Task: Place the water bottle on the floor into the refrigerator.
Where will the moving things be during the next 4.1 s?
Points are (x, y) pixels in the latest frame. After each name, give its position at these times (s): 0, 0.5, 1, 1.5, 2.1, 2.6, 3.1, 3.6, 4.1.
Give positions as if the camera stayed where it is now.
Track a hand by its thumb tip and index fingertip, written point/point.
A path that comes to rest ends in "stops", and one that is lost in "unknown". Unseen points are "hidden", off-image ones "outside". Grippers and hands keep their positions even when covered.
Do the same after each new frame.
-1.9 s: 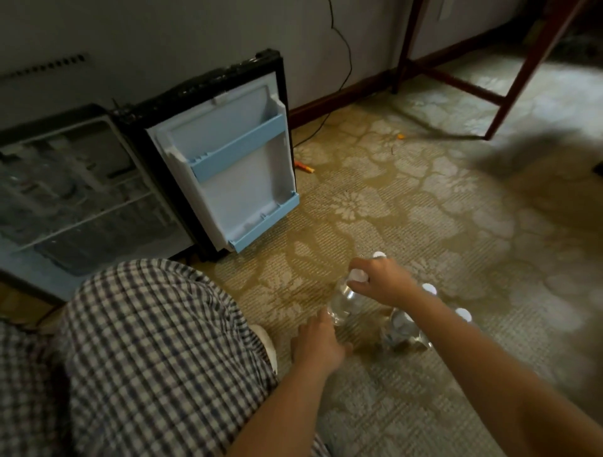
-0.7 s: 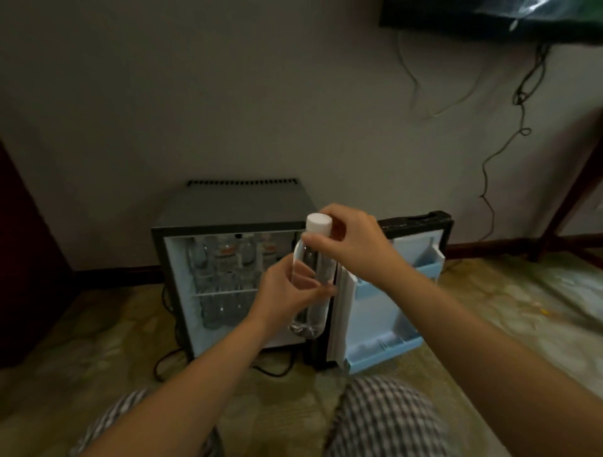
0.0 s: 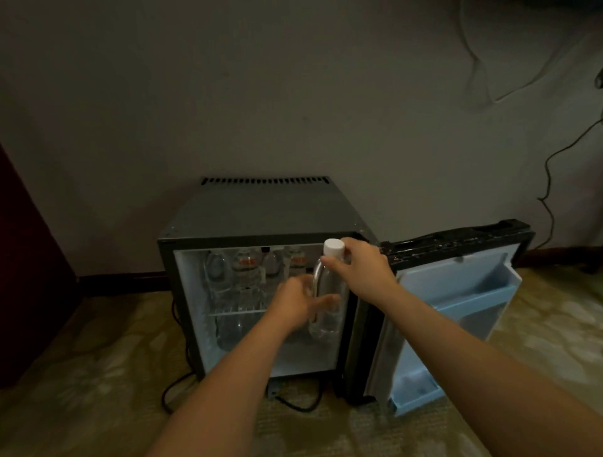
clear water bottle with white cap: (328, 289) (321, 278) (318, 275) (316, 276) (321, 268) stops
left hand: (340, 293)/(324, 282) (310, 273)/(317, 275) (309, 284)/(317, 287) (310, 275)/(314, 279) (306, 288)/(313, 300) (339, 309)/(340, 326) outside outside outside
right hand: (321, 255)/(332, 254) (317, 259)/(326, 250) (324, 263)/(325, 262) (320, 256)/(323, 257) (320, 275)/(323, 276) (387, 307)/(383, 308) outside outside outside

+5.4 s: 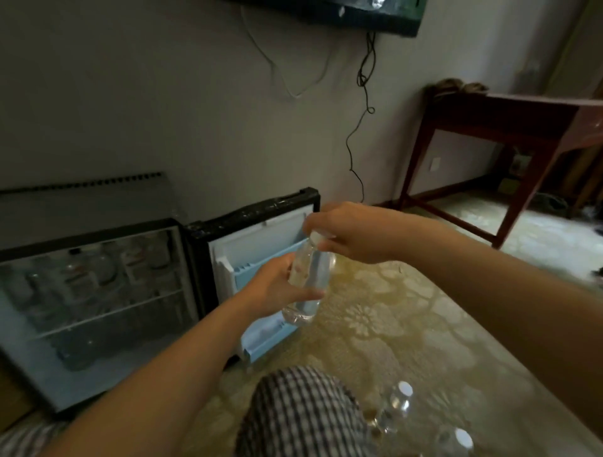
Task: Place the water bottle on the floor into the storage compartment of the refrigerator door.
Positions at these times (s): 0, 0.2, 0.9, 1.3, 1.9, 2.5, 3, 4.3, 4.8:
clear water bottle with white cap: (308, 278) (276, 267) (258, 301) (250, 318) (246, 315) (251, 321) stops
clear water bottle with white cap: (395, 407) (395, 407) (395, 407) (395, 407) (395, 407) (395, 407) (395, 407) (377, 333) (300, 273)
left hand: (331, 295)/(315, 275) (300, 281)/(277, 271) (254, 304)/(256, 299) (244, 322)/(244, 312) (246, 329)/(245, 324) (300, 305)/(299, 316) (411, 362)/(406, 362) (393, 346)/(378, 328) (316, 274)/(299, 267)
right hand: (313, 241)/(304, 235) (276, 228)/(268, 221) (257, 289)/(265, 280) (257, 310)/(256, 299) (252, 316)/(254, 294) (324, 303)/(321, 301) (427, 352)/(424, 348) (371, 298)/(379, 295) (287, 234)/(303, 228)

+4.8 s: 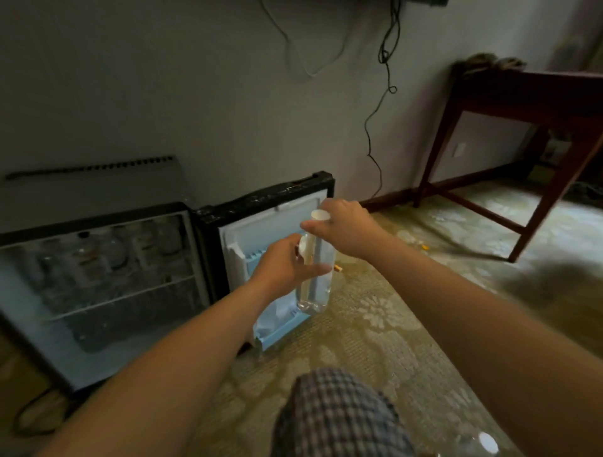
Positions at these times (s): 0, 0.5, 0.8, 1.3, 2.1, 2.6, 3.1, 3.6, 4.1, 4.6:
clear water bottle with white cap: (315, 263) (284, 281) (287, 286) (283, 294) (278, 313) stops
clear water bottle with white cap: (476, 446) (476, 446) (476, 446) (476, 446) (476, 446) (476, 446) (476, 446) (476, 446) (476, 446) (464, 452)
left hand: (332, 264)/(314, 256) (294, 278)/(282, 261) (290, 288)/(279, 275) (270, 304)/(266, 287) (259, 314)/(262, 298) (256, 319)/(260, 298) (301, 316)/(299, 313) (455, 386)/(435, 378) outside/(454, 451) outside/(448, 448)
right hand: (301, 220)/(318, 214) (267, 254)/(286, 255) (278, 269)/(290, 260) (278, 281)/(286, 274) (275, 305)/(280, 288) (282, 312)/(285, 294) (327, 297)/(325, 292) (477, 371)/(472, 363) (514, 456)/(514, 443) (469, 436)/(478, 432)

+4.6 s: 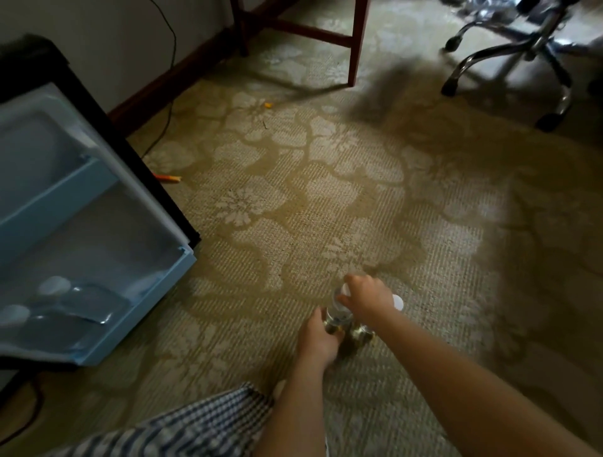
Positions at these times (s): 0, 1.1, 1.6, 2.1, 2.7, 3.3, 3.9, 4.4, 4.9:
clear water bottle with white cap: (338, 309) (22, 176) outside (20, 286) (62, 260) (88, 265) (110, 276) (105, 261) (105, 261)
left hand: (342, 333)/(328, 310) (141, 239)/(104, 153) outside (83, 299)/(45, 275) (78, 284)/(61, 248) (54, 308)/(46, 270) (51, 321)/(45, 275) (52, 312)/(55, 285) (126, 286)/(134, 270)

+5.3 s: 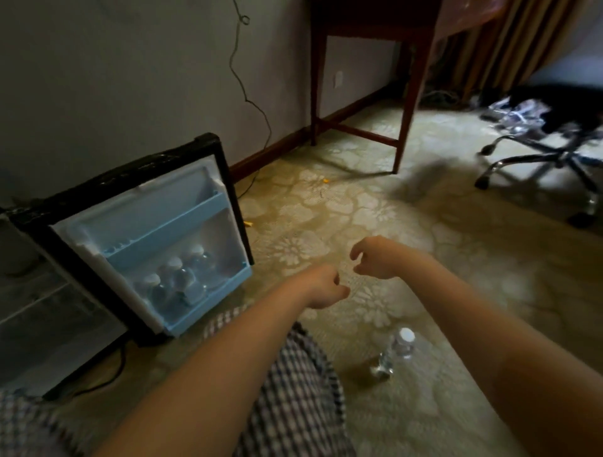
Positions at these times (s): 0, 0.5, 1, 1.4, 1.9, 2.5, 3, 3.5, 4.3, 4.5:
clear water bottle with white cap: (394, 352) (394, 352) (397, 358) (391, 323) (308, 233) (202, 242) (204, 247) (226, 237) (221, 258) (223, 265)
left hand: (350, 288)/(337, 289) (391, 366)/(370, 355) (400, 378)/(380, 358) (394, 353)/(378, 323) (313, 267)/(295, 230) (219, 239)/(203, 229) (217, 246)/(204, 225) (227, 239)/(224, 233) (202, 252)/(204, 253) (205, 259)/(207, 257)
right hand: (351, 266)/(349, 254) (418, 355)/(415, 327) (403, 348)/(404, 331) (385, 302)/(394, 295) (291, 203)/(311, 204) (159, 206)/(193, 207) (185, 223)/(205, 224) (217, 223)/(227, 217) (220, 249)/(226, 243) (223, 256)/(229, 248)

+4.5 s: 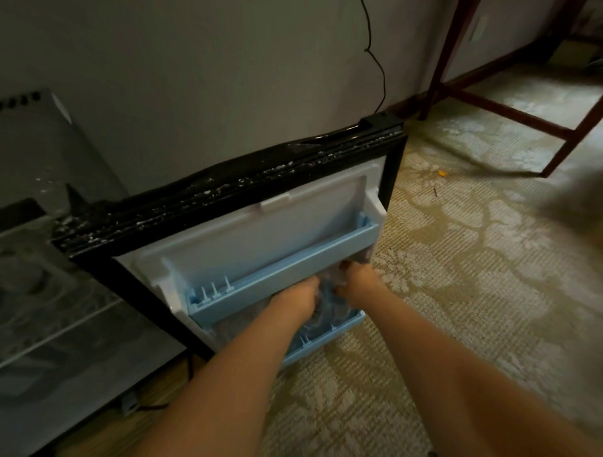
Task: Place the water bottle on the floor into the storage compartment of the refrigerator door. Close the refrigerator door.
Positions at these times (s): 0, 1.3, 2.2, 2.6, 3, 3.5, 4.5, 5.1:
clear water bottle with white cap: (331, 297) (325, 272) (325, 272) (325, 272) (325, 272) hidden hidden hidden
black mini fridge door with blue shelves: (264, 256) (264, 256) (264, 256) (264, 233) (284, 248) (292, 328) outside (25, 385)
left hand: (313, 291)/(312, 283) outside (163, 142)/(159, 148) (216, 137)/(208, 171) (231, 164)/(217, 174) (238, 209)/(231, 199) outside unknown
right hand: (336, 288)/(341, 273) (350, 456)/(342, 400) (184, 115)/(191, 117) (227, 117)/(235, 135) (252, 149)/(257, 160) (276, 233)/(279, 249) outside outside

